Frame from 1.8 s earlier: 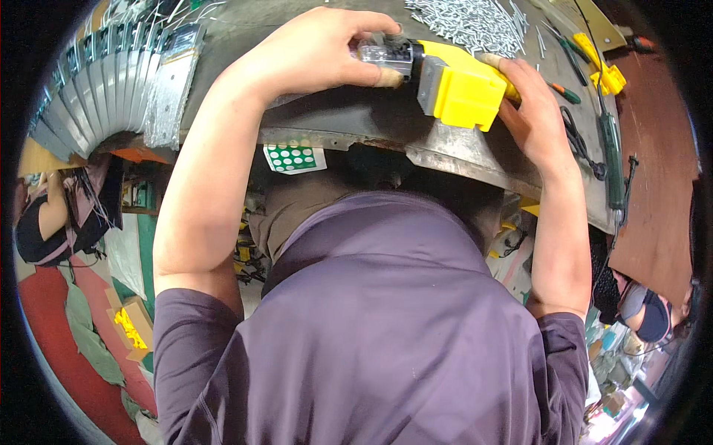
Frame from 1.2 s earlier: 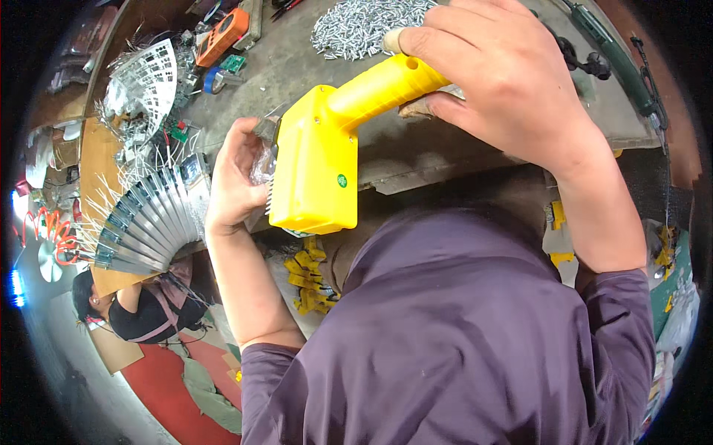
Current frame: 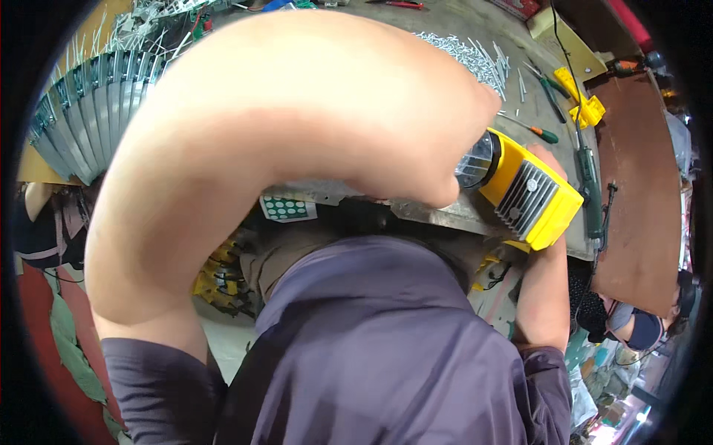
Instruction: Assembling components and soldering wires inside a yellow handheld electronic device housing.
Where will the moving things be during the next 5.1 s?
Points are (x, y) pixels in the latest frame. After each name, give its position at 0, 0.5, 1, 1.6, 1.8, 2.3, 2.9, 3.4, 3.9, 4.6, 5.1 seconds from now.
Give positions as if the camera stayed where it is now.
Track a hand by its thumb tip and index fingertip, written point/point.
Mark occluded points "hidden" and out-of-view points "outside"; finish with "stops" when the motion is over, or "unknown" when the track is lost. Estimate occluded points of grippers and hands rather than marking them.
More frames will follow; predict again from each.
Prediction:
assembled yellow tool with wrapped blade and cord: (518, 184) (506, 202) (411, 182) (267, 232) (218, 282) (183, 264) (203, 236) hidden hidden hidden hidden
bubble-wrapped metal blade with white wires: (174, 125) (174, 125) (174, 125) (174, 125) (174, 125) (174, 125) (174, 125) (184, 101) (195, 131) (195, 133) (309, 155)
black plastic collar: hidden hidden hidden hidden hidden hidden hidden outside (407, 1) (447, 110) (433, 135)
left hand: (408, 163)/(436, 109) (326, 215)/(379, 121) (292, 178)/(337, 139) (233, 240)/(212, 187) (183, 252)/(178, 184) (158, 263)/(160, 249) (195, 229)/(190, 219) (195, 133)/(177, 110) (224, 144)/(196, 109) (224, 137)/(187, 89) (334, 183)/(317, 108)
right hand: (504, 174)/(516, 161) (509, 190)/(526, 175) (523, 216)/(554, 170) (526, 190)/(545, 161) (332, 231)/(334, 208) (295, 192)/(258, 147) (405, 184)/(398, 151) (416, 26)/(420, 20) (416, 5)/outside (458, 154)/(462, 131) (419, 173)/(459, 124)

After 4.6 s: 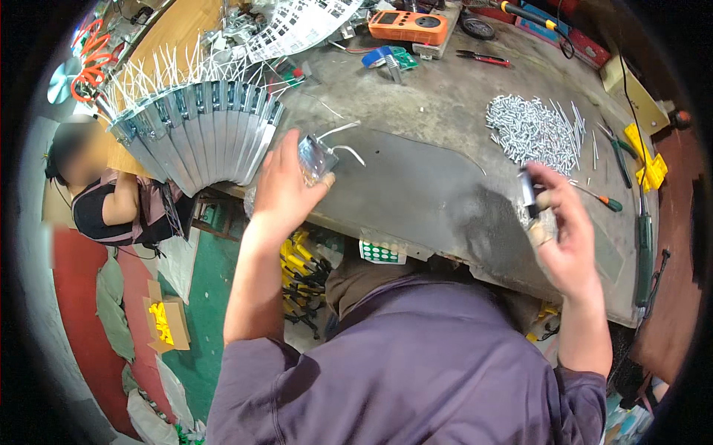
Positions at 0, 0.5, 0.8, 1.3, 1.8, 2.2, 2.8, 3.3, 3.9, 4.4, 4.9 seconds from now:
bubble-wrapped metal blade with white wires: (299, 169) (407, 213) (439, 213) (434, 208) stops
black plastic collar: (529, 194) (515, 215) (525, 234) (497, 224) (489, 224) (518, 220) (518, 220) (518, 220) hidden hidden hidden
yellow plastic housing half: (653, 171) (653, 171) (653, 171) (653, 171) (672, 174) (539, 324) (490, 311) (515, 282) (521, 232) (528, 233) (552, 226)
long silver screws: (594, 154) (594, 154) (594, 154) (594, 154) (594, 154) (594, 154) (587, 169) (580, 271) (558, 222) (537, 249) hidden
left hand: (327, 178)/(292, 128) (426, 240)/(419, 174) (457, 245)/(482, 194) (481, 252)/(498, 196) (473, 250)/(494, 188) (502, 300)/(527, 251) (466, 312)/(488, 272) (491, 282)/(504, 265) (487, 258)/(516, 263) (493, 241)/(510, 265) (508, 227)/(523, 156)
right hand: (533, 231)/(539, 210) (498, 242)/(537, 207) (518, 265)/(544, 205) (523, 254)/(526, 223) (670, 189)/(676, 187) (554, 312)/(549, 303) (600, 174)/(596, 163) (554, 278)/(568, 260) (557, 235)/(562, 222) (532, 260)/(553, 231) (591, 269)/(585, 218)

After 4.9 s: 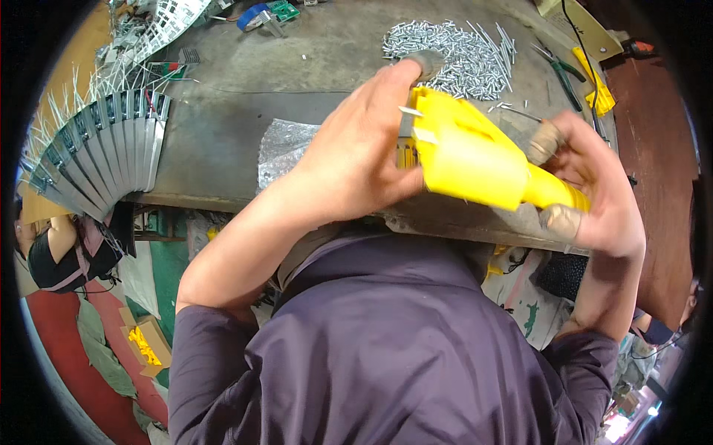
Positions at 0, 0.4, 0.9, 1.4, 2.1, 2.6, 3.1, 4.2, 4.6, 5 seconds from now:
bubble-wrapped metal blade with white wires: (301, 154) (326, 157) (322, 158) (325, 161) (317, 172) (314, 168) (317, 172) stops
black plastic collar: hidden (428, 167) (408, 171) (405, 170) (394, 182) (397, 183) (396, 186) (405, 187) stops
yellow plastic housing half: (479, 161) (489, 163) (470, 143) (477, 149) (456, 161) (449, 161) (446, 164) (447, 162) stops
dark green electric screwdriver: (610, 190) (610, 190) (610, 190) (610, 190) (610, 190) (627, 188) (574, 181) (574, 175) (573, 170) (578, 202)
left hand: (428, 169)/(428, 78) (416, 201)/(422, 114) (405, 204)/(417, 114) (405, 196)/(404, 107) (396, 213)/(401, 134) (393, 213)/(396, 124) (392, 219)/(396, 132) (396, 218)/(418, 134) (402, 217)/(423, 134) (391, 215)/(416, 131)
right hand: (545, 216)/(529, 146) (537, 223)/(518, 179) (497, 188)/(486, 154) (547, 207)/(555, 168) (506, 199)/(516, 152) (627, 202)/(621, 174) (613, 187)/(591, 163) (613, 177)/(591, 160) (610, 168)/(590, 151) (623, 219)/(602, 190)

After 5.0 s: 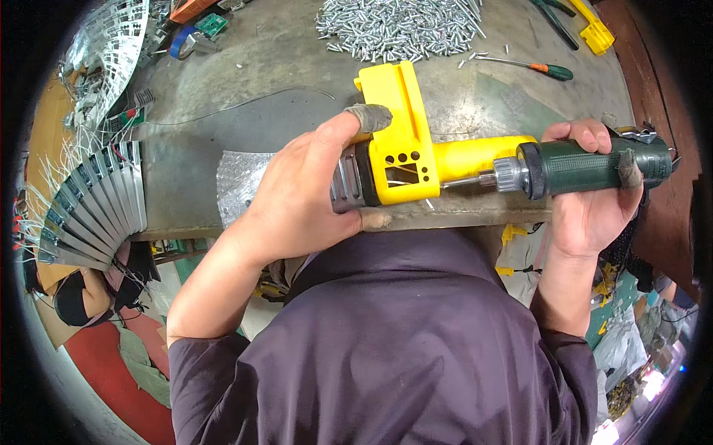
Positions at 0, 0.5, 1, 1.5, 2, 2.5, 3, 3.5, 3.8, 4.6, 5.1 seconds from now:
bubble-wrapped metal blade with white wires: (267, 187) (269, 183) (291, 185) (300, 179) (257, 204) stops
black plastic collar: (367, 175) (366, 170) (357, 176) (358, 170) stops
yellow plastic housing half: (403, 139) (405, 138) (394, 142) (403, 178) (399, 202) stops
dark green electric screwdriver: (585, 165) (585, 177) (626, 115) (618, 117) stops
bundled black power cord: (653, 178) (653, 178) (653, 178) (644, 165) hidden (452, 60) (458, 79) stops
green circuit board with heat sink and wires: (128, 112) (128, 112) (128, 112) (128, 112) (128, 112) (128, 112) (111, 109) hidden (172, 113) (389, 100) (386, 111)
left hand: (365, 210)/(359, 116) (370, 200)/(370, 114) (304, 201)/(291, 142) (325, 214)/(298, 151) (450, 262)/(433, 113) (276, 102)/(282, 74) (156, 91)/(154, 72) unknown
right hand: (645, 183)/(615, 146) (637, 191)/(611, 167) (622, 97)/(622, 96) (636, 172)/(649, 166) unknown

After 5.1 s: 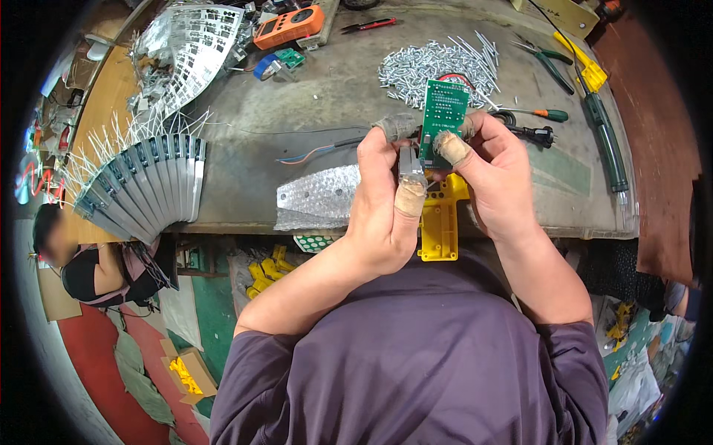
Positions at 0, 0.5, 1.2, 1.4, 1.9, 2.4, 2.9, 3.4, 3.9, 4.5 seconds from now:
green circuit board with heat sink and wires: (441, 128) (460, 161) (463, 167) (461, 165) (452, 166) (440, 163) (438, 161) (436, 158) (428, 162) (425, 173)
left hand: (421, 183)/(394, 122) (451, 210)/(423, 147) (464, 212)/(438, 144) (406, 121)/(390, 93) (369, 83)/(334, 60) (364, 79)/(329, 50) (373, 89)/(328, 58) (367, 87)/(325, 55) (357, 88)/(316, 54) (361, 94)/(326, 57)
right hand: (442, 139)/(440, 135) (507, 76)/(462, 99) (466, 106)/(455, 99) (470, 94)/(450, 98) (481, 68)/(434, 95) (436, 99)/(419, 115) (419, 109)/(410, 114) (448, 81)/(431, 121) (413, 122)/(406, 134) (411, 122)/(408, 120)

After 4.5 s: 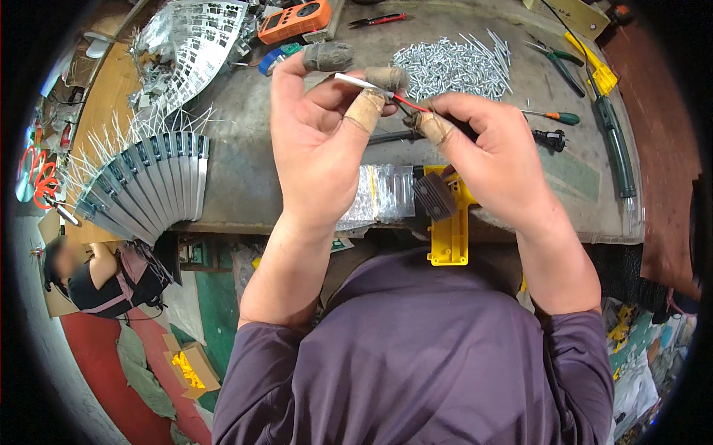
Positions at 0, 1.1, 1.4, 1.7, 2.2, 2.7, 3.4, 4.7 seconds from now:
bubble-wrapped metal blade with white wires: (368, 195) (368, 195) (345, 199) (350, 197) (360, 192) (354, 196) (360, 194) (353, 194)
green circuit board with heat sink and wires: (443, 182) (489, 180) (561, 218) (547, 247) hidden hidden (494, 252) (487, 246)
left hand: (374, 94)/(337, 53) (413, 105)/(377, 59) (441, 183)/(455, 158) (439, 209)/(455, 166) (412, 222)/(401, 145) (412, 220)/(400, 163) (413, 220)/(386, 146) (405, 219)/(401, 151)
right hand: (425, 124)/(422, 121) (475, 121)/(466, 103) (559, 164)/(553, 148) (529, 202)/(525, 193) (476, 205)/(477, 195) (448, 196)/(450, 190) (452, 191)/(453, 182) (455, 187)/(441, 165)

